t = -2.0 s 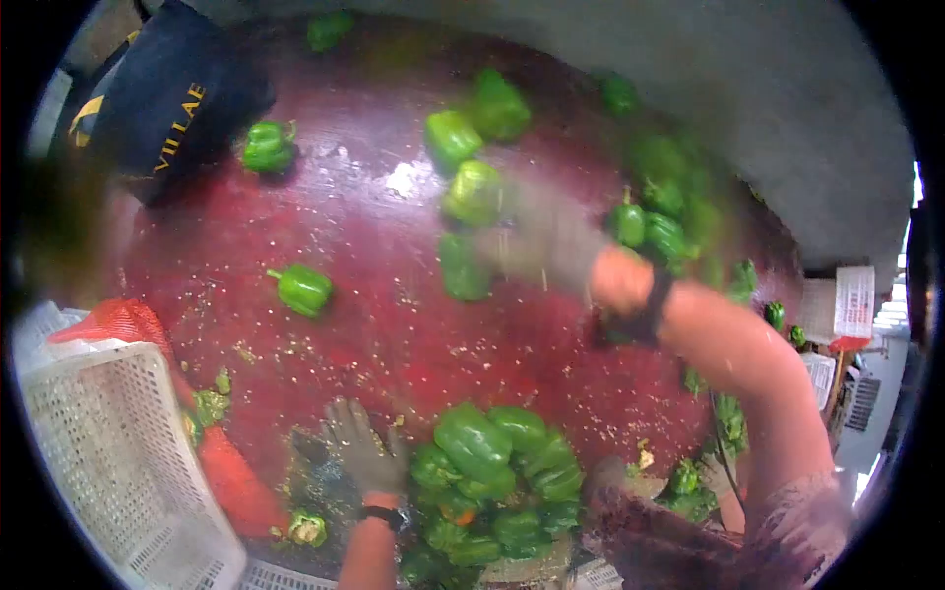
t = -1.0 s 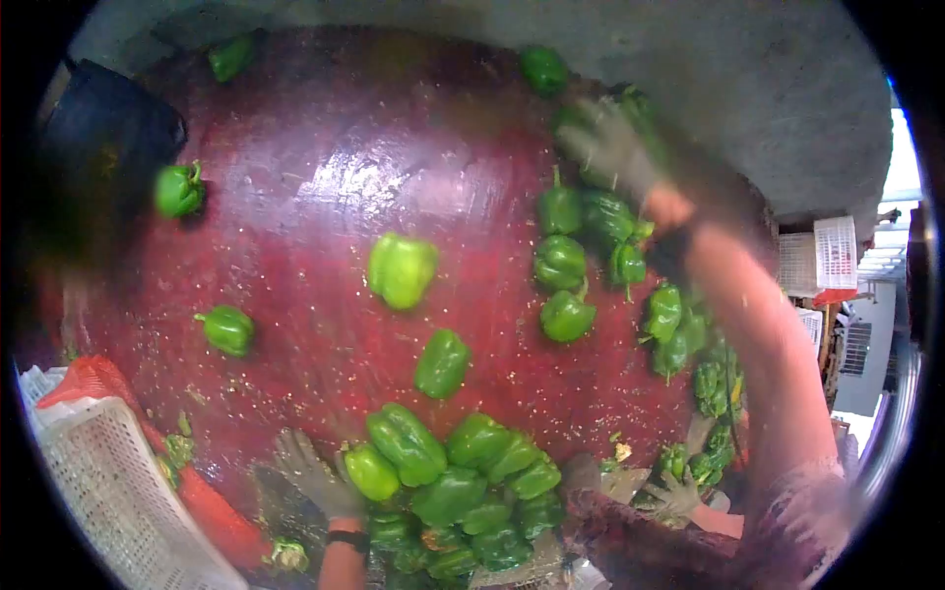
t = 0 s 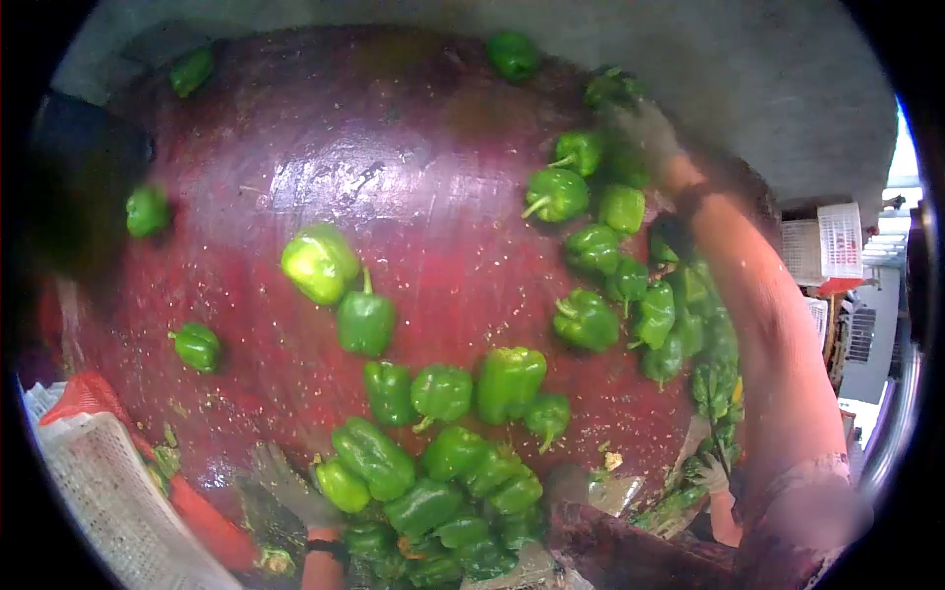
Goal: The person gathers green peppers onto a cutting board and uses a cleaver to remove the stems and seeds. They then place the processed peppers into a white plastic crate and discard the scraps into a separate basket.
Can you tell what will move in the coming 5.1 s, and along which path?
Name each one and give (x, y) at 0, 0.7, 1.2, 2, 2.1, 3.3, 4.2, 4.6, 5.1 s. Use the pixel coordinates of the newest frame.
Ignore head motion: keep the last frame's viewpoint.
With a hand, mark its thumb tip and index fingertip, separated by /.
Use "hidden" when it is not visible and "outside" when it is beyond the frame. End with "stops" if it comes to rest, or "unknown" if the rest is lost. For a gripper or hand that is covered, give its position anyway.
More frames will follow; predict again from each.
dark green pepper: (514, 55) (514, 55) (514, 55) (514, 55) (514, 55) (498, 127) (417, 304) stops
tapered green pepper: hidden hidden (471, 213) (469, 221) (469, 221) (469, 221) (469, 221) (469, 221) (418, 378)
right hand: (604, 114)/(615, 92) (591, 144)/(590, 120) (596, 379)/(583, 365) (607, 138)/(611, 130) (603, 165)/(607, 152) (572, 103)/(578, 96) (550, 88)/(560, 81) (544, 96)/(554, 86) (452, 370)/(447, 324)

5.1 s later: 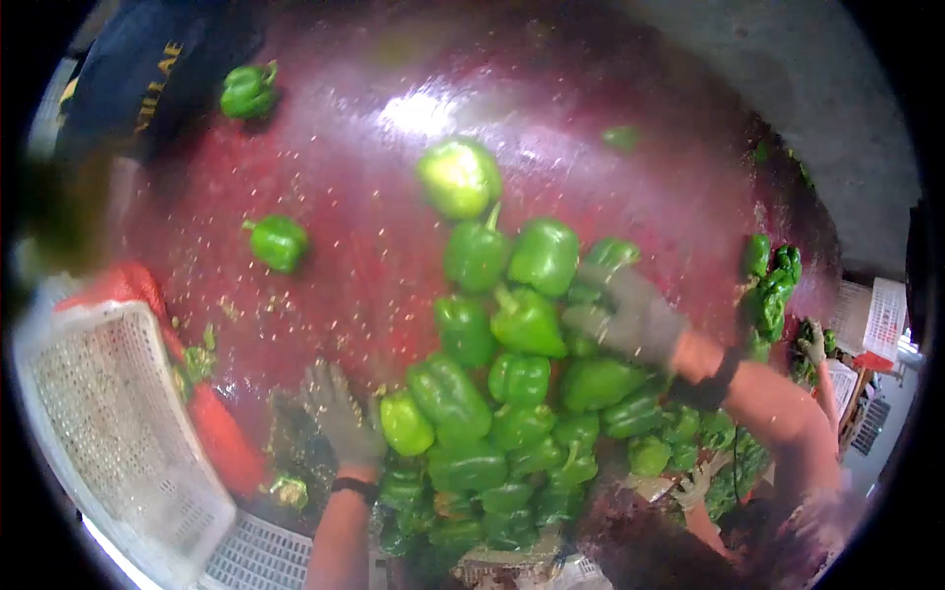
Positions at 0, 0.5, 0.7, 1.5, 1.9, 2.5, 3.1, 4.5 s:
tapered green pepper: (527, 323) (482, 329) (482, 329) hidden hidden hidden hidden hidden
left hand: (370, 394)/(333, 364) (300, 391)/(279, 360) (254, 337)/(226, 313) (251, 342)/(218, 312) (253, 344)/(221, 312) (252, 341)/(219, 312) (265, 335)/(231, 309) (259, 343)/(216, 315)
right hand: (575, 320)/(575, 273) (499, 526)/(492, 473) (445, 483)/(432, 429) (477, 259)/(504, 240) (214, 110)/(226, 78) (303, 473)/(290, 423) (675, 507)/(679, 497) (732, 516)/(746, 495)

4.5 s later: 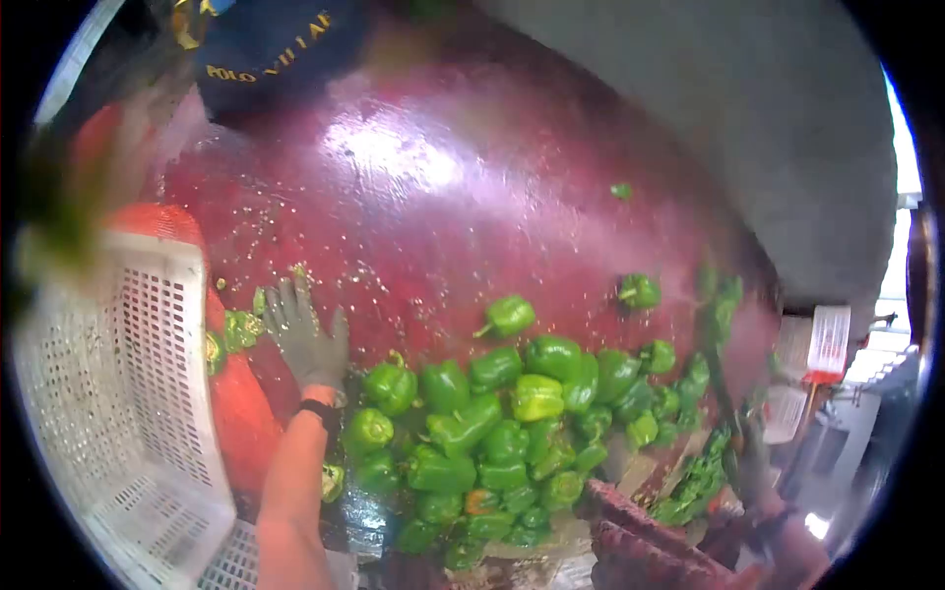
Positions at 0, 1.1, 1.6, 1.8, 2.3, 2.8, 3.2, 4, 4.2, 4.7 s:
cleaver with wooden handle: hidden (558, 61) (434, 249) (501, 316) (531, 397) hidden hidden (609, 360) (606, 427) (590, 535)
left hand: (335, 312)/(296, 276) (334, 313)/(293, 273) (318, 315)/(290, 283) (320, 313)/(294, 282) (374, 357)/(371, 325) (404, 487)/(397, 454) (393, 502)/(404, 469) (389, 505)/(406, 473) (388, 502)/(404, 471) (395, 524)/(395, 512)
right hand: (727, 434)/(732, 418) (598, 98)/(586, 68) (514, 252)/(490, 238) (597, 340)/(571, 305) (587, 452)/(570, 411) (569, 561)/(559, 540) (605, 524)/(611, 506) (600, 401)/(614, 378) (588, 422)/(588, 404) (603, 564)/(606, 543)

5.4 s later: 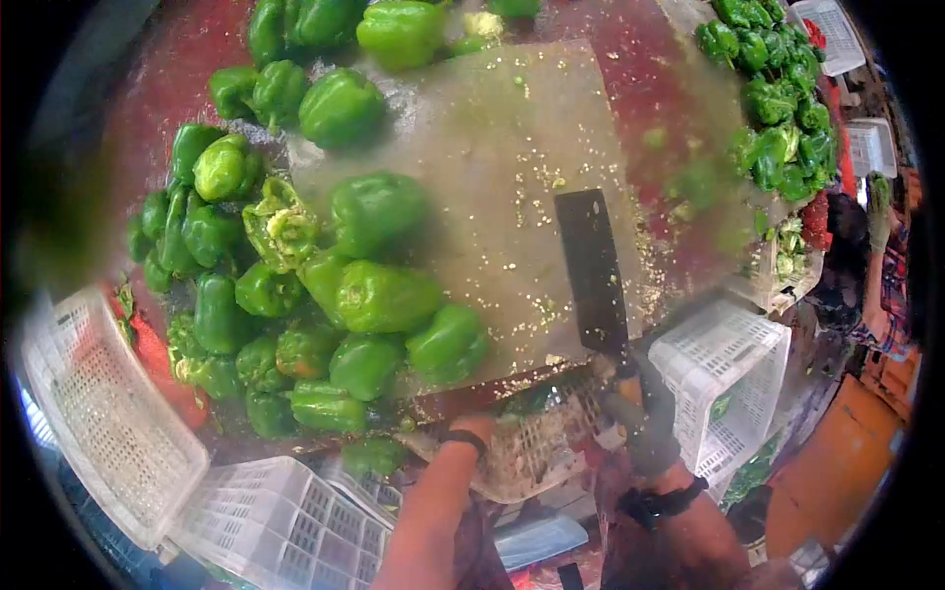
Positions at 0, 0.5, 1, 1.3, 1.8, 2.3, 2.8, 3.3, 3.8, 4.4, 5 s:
cleaver with wooden handle: (594, 280) (554, 158) (497, 98) (468, 181) (476, 180) (552, 152) (553, 364) (520, 325) (576, 385) (659, 245) (708, 185)
blocky green pepper: (375, 457) (453, 453) (569, 433) (508, 371) (483, 373) (431, 417) (431, 392) (401, 359) (443, 360) (513, 338) (513, 338)
left hand: (493, 408)/(481, 396) (488, 399)/(484, 393) (565, 447)/(548, 400) (539, 386)/(474, 331) (522, 386)/(446, 349) (472, 428)/(397, 391) (466, 396)/(394, 363) (424, 374)/(356, 334) (459, 365)/(389, 337) (529, 404)/(532, 379) (639, 344)/(645, 312)
right hand: (610, 400)/(617, 351) (616, 234)/(612, 198) (585, 131)/(561, 102) (581, 214)/(549, 174) (595, 205)/(565, 169) (650, 210)/(630, 175) (645, 394)/(626, 343) (612, 363)/(585, 329) (659, 423)/(637, 392) (707, 317)/(709, 276) (729, 262)/(736, 231)

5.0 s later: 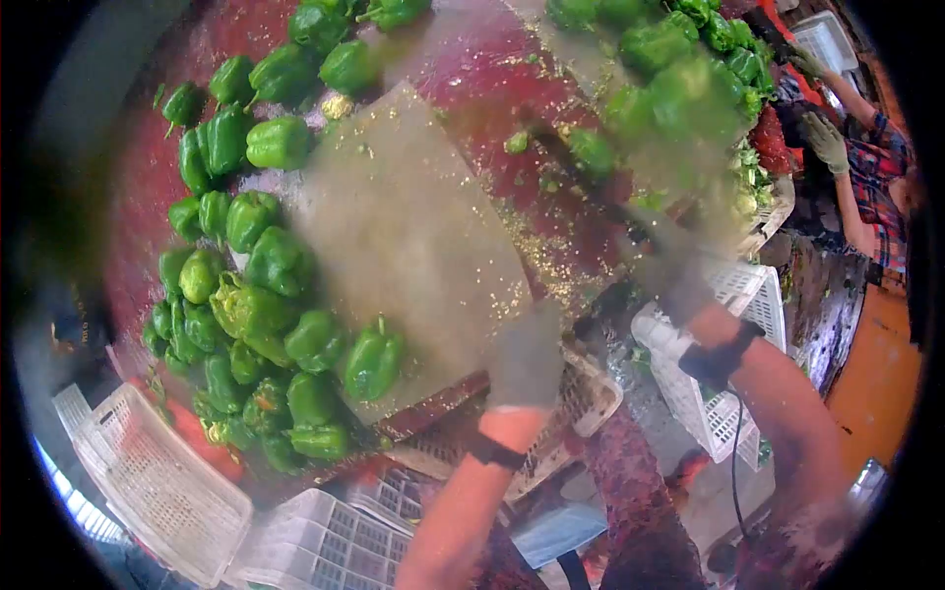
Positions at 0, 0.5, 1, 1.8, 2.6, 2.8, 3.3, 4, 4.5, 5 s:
cleaver with wooden handle: (576, 170) (499, 155) (554, 340) (440, 242) (403, 202) (436, 312) (583, 378) (566, 375) (458, 415) (475, 388)
translucent cutting board: (406, 251) (362, 261) (363, 276) (326, 294) (279, 312) (264, 327) (369, 275) (422, 310) stops
left hand: (547, 341)/(545, 311) (411, 427)/(391, 417) (400, 432)/(384, 423) (335, 462)/(319, 462) (272, 493)/(254, 493) (232, 491)/(213, 488) (422, 451)/(398, 441) (456, 557)/(445, 540) (458, 547)/(443, 532) (476, 465)/(472, 449)
right hand: (623, 239)/(624, 204) (580, 199)/(560, 166) (632, 372)/(615, 349) (528, 281)/(497, 245) (494, 249)/(465, 214) (516, 333)/(478, 307) (622, 443)/(610, 420) (598, 452)/(585, 427) (523, 472)/(518, 442) (542, 451)/(528, 425)

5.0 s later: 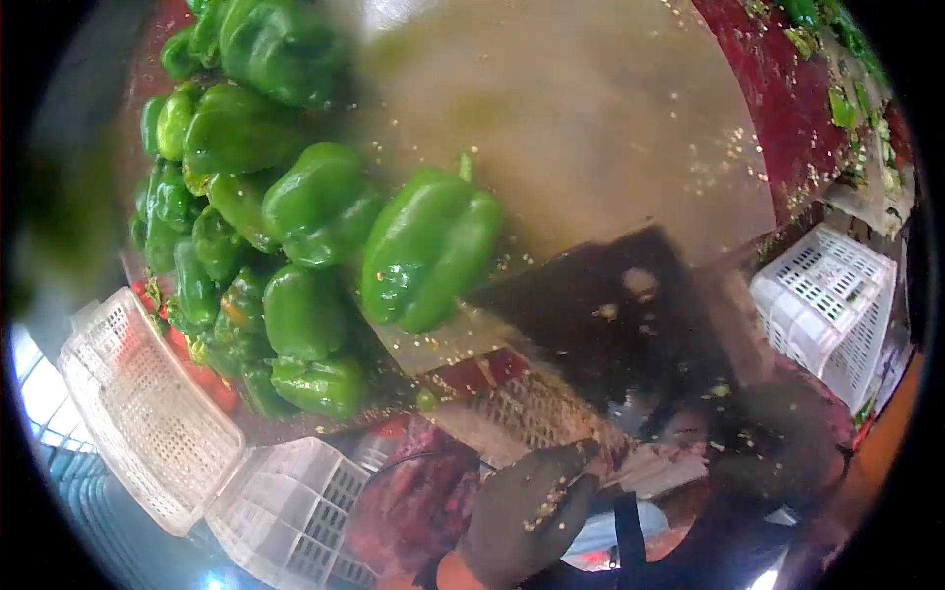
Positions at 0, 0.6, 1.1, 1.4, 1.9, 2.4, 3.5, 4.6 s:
cleaver with wooden handle: (613, 332) (545, 503) hidden hidden hidden (522, 493) outside (366, 553)
blocky green pepper: (430, 248) (430, 248) (430, 248) (430, 248) (430, 248) (430, 248) (430, 248) (361, 584)
left hand: (588, 477)/(590, 450) outside unknown
right hand: (710, 466)/(701, 417) (667, 513)/(654, 514) (663, 409)/(650, 386) (590, 407)/(580, 388) (645, 550)/(619, 539) (614, 501)/(603, 464) outside/(629, 572) (518, 583)/(501, 572)

